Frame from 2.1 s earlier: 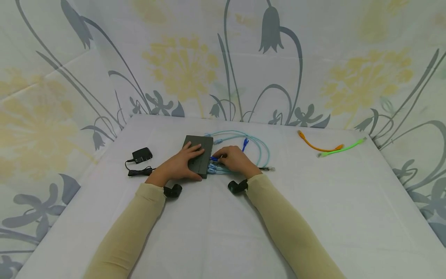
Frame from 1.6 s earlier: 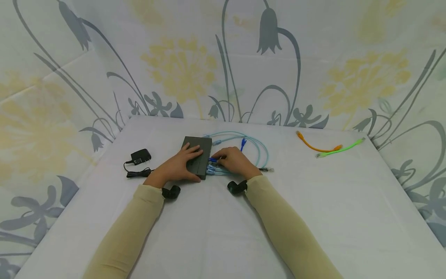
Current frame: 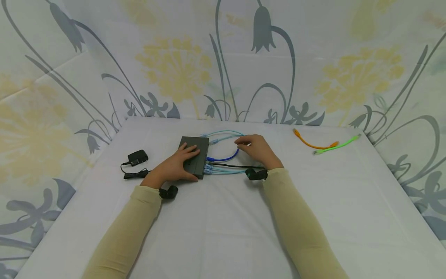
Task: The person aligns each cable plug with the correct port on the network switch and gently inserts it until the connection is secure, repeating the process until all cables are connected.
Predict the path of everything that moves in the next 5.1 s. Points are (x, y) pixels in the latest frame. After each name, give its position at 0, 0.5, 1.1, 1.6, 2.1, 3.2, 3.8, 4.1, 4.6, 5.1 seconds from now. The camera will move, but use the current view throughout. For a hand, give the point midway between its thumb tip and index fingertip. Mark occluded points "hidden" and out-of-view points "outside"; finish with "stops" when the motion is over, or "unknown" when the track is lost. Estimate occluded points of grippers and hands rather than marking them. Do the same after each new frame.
right hand: (239, 145) (248, 141) (259, 137) (269, 134) (281, 132) (294, 134) (294, 136) (294, 137) (294, 140) (294, 141)

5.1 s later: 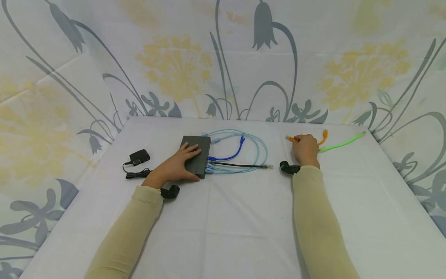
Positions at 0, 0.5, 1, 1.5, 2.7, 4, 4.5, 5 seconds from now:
short orange network cable: (318, 144) (318, 143) (318, 142) (315, 143) (308, 139) (297, 138) (293, 139) (259, 136)
right hand: (296, 139) (295, 140) (294, 140) (290, 138) (281, 137) (271, 135) (266, 133) (261, 136)

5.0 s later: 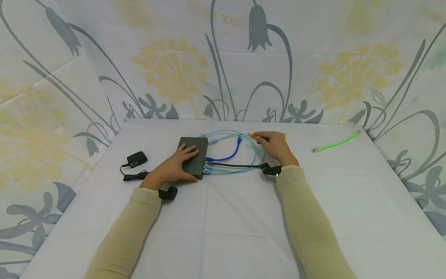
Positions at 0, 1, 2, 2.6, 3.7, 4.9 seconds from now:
short orange network cable: (255, 136) (245, 143) (239, 145) (234, 149) (228, 151) (222, 153)
right hand: (257, 136) (247, 142) (241, 146) (236, 148) (230, 151) (223, 153)

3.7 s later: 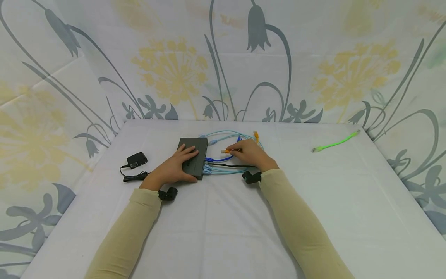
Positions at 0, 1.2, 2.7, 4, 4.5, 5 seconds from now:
short orange network cable: (228, 151) (221, 153) (243, 146) stops
right hand: (230, 151) (223, 153) (217, 156) stops

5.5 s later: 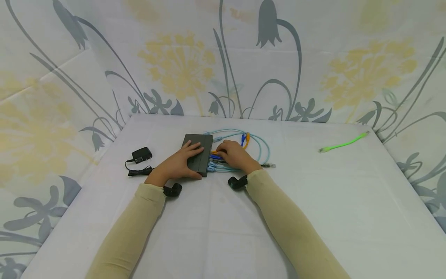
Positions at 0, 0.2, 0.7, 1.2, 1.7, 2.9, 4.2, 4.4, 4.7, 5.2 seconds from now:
short orange network cable: (247, 143) (247, 143) (247, 143) (246, 144) (246, 144) (238, 154) stops
right hand: (218, 153) (218, 153) (217, 153) (217, 153) (219, 153) (237, 147) (272, 141) (277, 140) (285, 138) (296, 136)

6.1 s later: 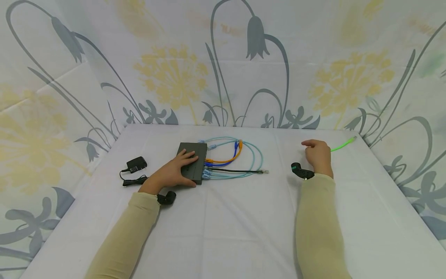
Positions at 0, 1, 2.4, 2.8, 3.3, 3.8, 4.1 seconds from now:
short green network cable: (334, 150) (334, 150) (327, 152) (325, 155) (321, 155) (319, 158) (317, 161)
right hand: (308, 146) (309, 149) (300, 153) (297, 152) (292, 151) (289, 148) (286, 148)

